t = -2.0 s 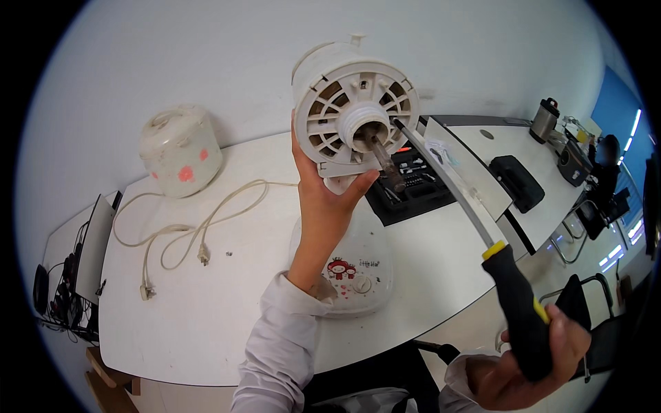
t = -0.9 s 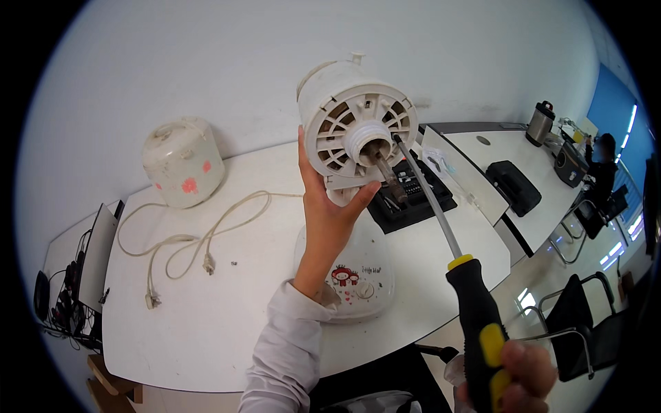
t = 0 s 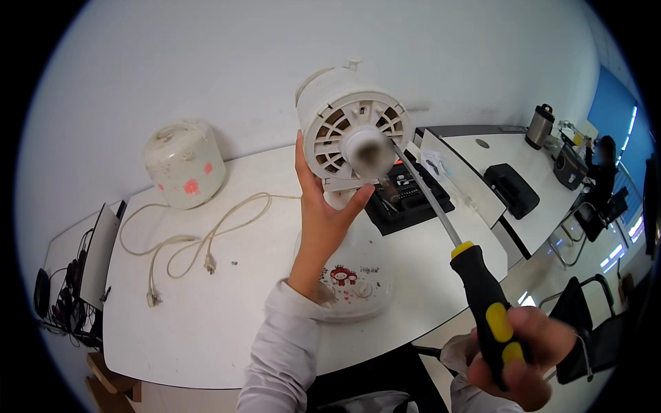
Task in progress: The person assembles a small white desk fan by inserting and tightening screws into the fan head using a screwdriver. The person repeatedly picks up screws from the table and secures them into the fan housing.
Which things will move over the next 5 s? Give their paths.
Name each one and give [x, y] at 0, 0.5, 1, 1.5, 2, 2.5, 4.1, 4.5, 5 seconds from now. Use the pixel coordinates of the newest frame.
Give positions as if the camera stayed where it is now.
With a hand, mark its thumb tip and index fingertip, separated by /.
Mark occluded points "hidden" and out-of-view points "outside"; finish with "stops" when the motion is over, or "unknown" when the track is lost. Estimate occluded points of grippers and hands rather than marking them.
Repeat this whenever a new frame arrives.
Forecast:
black and yellow screwdriver: [464, 254] [462, 247] [464, 242] [467, 244] [470, 243] [471, 239] [477, 232] stops
left hand: [370, 189]/[305, 138] [427, 279]/[445, 249] [466, 275]/[490, 251] [470, 276]/[489, 251] [476, 282]/[493, 258] [480, 279]/[503, 251] [493, 285]/[505, 255] [492, 284]/[505, 260] [490, 283]/[509, 250]
right hand: [456, 383]/[508, 361] [460, 355]/[506, 328] [470, 348]/[517, 346] [472, 346]/[531, 331] [467, 358]/[535, 314] [479, 352]/[541, 316] [493, 352]/[551, 302] [495, 337]/[536, 308] [492, 354]/[543, 315]

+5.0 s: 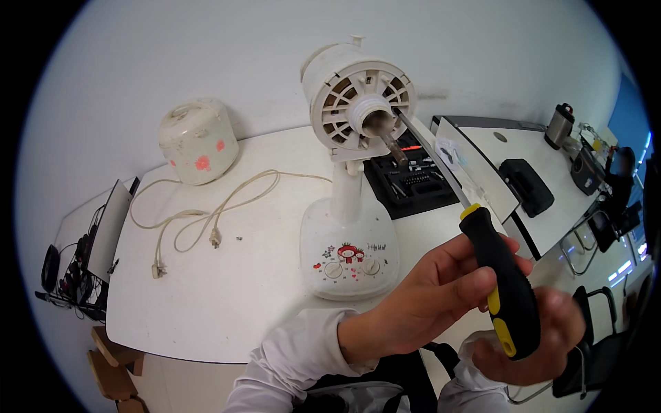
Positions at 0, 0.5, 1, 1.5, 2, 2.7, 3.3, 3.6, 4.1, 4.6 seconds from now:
black and yellow screwdriver: [473, 216] [467, 219] [466, 220] [467, 220] [466, 218] [472, 218] [494, 206] [496, 203] [499, 207] [547, 279]
left hand: [481, 272]/[509, 239] [477, 272]/[505, 242] [469, 266]/[499, 235] [484, 264]/[499, 241] [484, 257]/[496, 242] [496, 256]/[500, 247] [253, 265]/[251, 256] [231, 240]/[230, 232] [236, 239]/[237, 235] [227, 234]/[236, 234]
right hand: [479, 355]/[540, 318] [480, 351]/[530, 332] [470, 364]/[541, 321] [476, 358]/[542, 312] [464, 317]/[515, 314] [473, 330]/[545, 307] [520, 309]/[550, 266] [522, 302]/[547, 250] [524, 305]/[546, 253] [550, 345]/[580, 319]

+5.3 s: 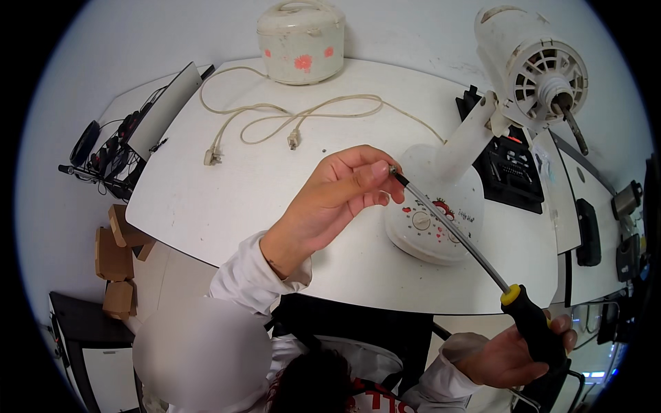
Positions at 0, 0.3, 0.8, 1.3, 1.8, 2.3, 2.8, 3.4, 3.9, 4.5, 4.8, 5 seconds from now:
black and yellow screwdriver: [512, 297] [513, 299] [510, 299] [512, 300] [510, 302] [484, 296] [481, 283] [491, 281] [506, 296] [505, 291] [503, 300] [502, 285]
small metal screw: [391, 169] [394, 181] [394, 183] [395, 184] [391, 201] [384, 176] [385, 172] [387, 171] [390, 179] [383, 168] [397, 166] [422, 129]
left hand: [377, 163]/[391, 172] [382, 171]/[389, 180] [382, 174]/[385, 183] [382, 174]/[389, 183] [382, 194]/[385, 199] [373, 168]/[370, 181] [374, 166]/[378, 175] [376, 164]/[379, 174] [375, 166]/[373, 182] [366, 160]/[368, 175] [377, 159]/[380, 173] [391, 133]/[404, 146]
right hand: [537, 375]/[564, 335] [539, 372]/[566, 334] [539, 364]/[565, 332] [543, 365]/[569, 327] [543, 364]/[570, 327] [501, 381]/[545, 339] [500, 376]/[550, 339] [514, 371]/[562, 335] [543, 374]/[557, 363] [532, 364]/[566, 329] [520, 373]/[568, 342] [497, 379]/[551, 342]

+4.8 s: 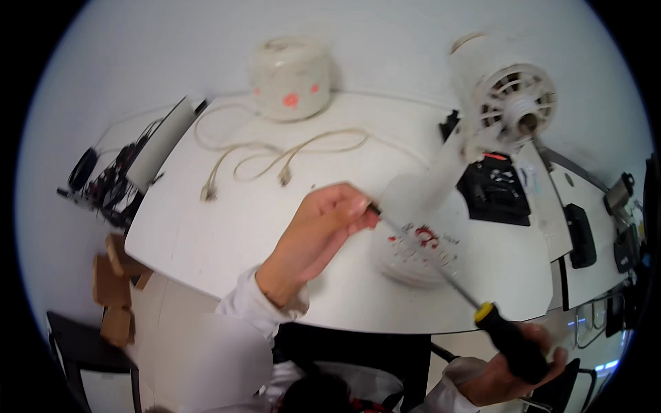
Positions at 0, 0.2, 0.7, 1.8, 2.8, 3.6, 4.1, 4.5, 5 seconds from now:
black and yellow screwdriver: [484, 314] [480, 301] [581, 300] [568, 251] [592, 237] [600, 223] [589, 227] [582, 221] [584, 229]
small metal screw: [368, 204] [376, 174] [529, 116] [524, 86] [530, 84] [532, 81] [530, 79] [527, 75] [541, 83]
left hand: [354, 197]/[358, 209] [365, 173]/[378, 183] [470, 173]/[444, 106] [491, 155]/[451, 92] [493, 155]/[448, 93] [493, 156]/[450, 100] [492, 154]/[449, 98] [491, 155]/[447, 99] [531, 239]/[556, 193]
right hand: [508, 380]/[556, 345] [483, 387]/[536, 347] [562, 383]/[590, 364] [540, 344]/[581, 351] [592, 339]/[616, 312] unknown

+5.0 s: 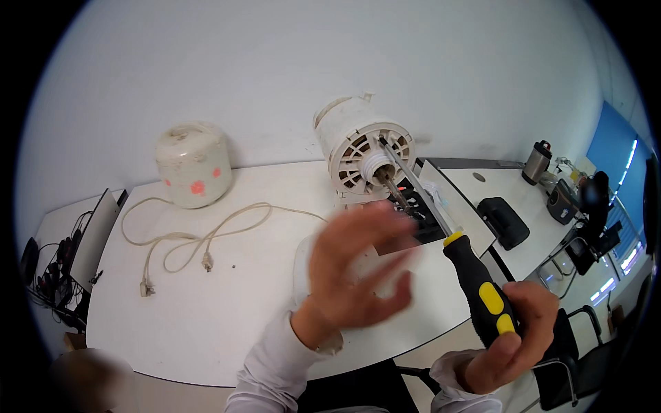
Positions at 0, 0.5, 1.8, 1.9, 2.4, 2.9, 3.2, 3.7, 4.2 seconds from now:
black and yellow screwdriver: [454, 243] [443, 234] [428, 237] [431, 234] [415, 243] [420, 243] [419, 243] [417, 243] [418, 249]
left hand: [410, 267]/[405, 231] [484, 289]/[496, 275] [487, 280]/[480, 289] [490, 278]/[483, 283] [470, 271]/[454, 289] [478, 280]/[457, 293] [474, 280]/[454, 294] [476, 281]/[458, 296] [476, 291]/[452, 300]
right hand: [508, 336]/[517, 287] [460, 361]/[492, 345] [428, 366]/[470, 373] [438, 362]/[474, 369] [417, 368]/[459, 371] [449, 373]/[465, 363] [457, 369]/[466, 368] [443, 375]/[469, 369] [440, 381]/[463, 379]

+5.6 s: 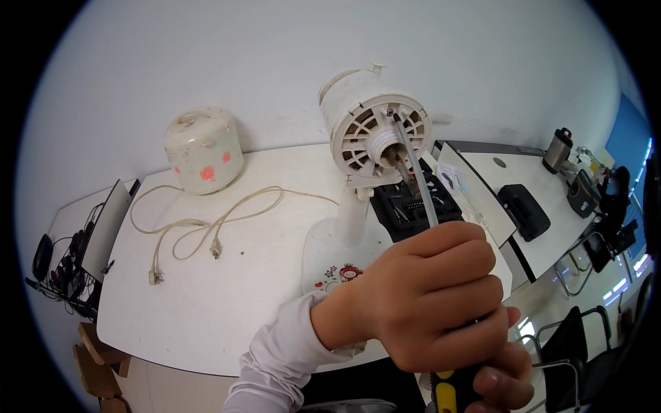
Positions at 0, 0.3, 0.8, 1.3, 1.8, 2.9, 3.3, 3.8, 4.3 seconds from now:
black and yellow screwdriver: [440, 248] [440, 243] [439, 242] [450, 235] [451, 237] [451, 234] [449, 240] [450, 235] [451, 234]
left hand: [496, 297]/[484, 309] [499, 293]/[487, 306] [502, 290]/[480, 304] [498, 294]/[498, 290] [508, 280]/[499, 294] [495, 289]/[506, 289] [497, 291]/[505, 293] [496, 291]/[506, 289] [501, 280]/[500, 292]
right hand: [443, 404]/[477, 408] [444, 398]/[476, 401] [447, 398]/[477, 396] [460, 375]/[494, 379] [457, 374]/[500, 378] [444, 357]/[464, 411] [451, 362]/[470, 399] [450, 363]/[474, 393] [456, 365]/[479, 392]

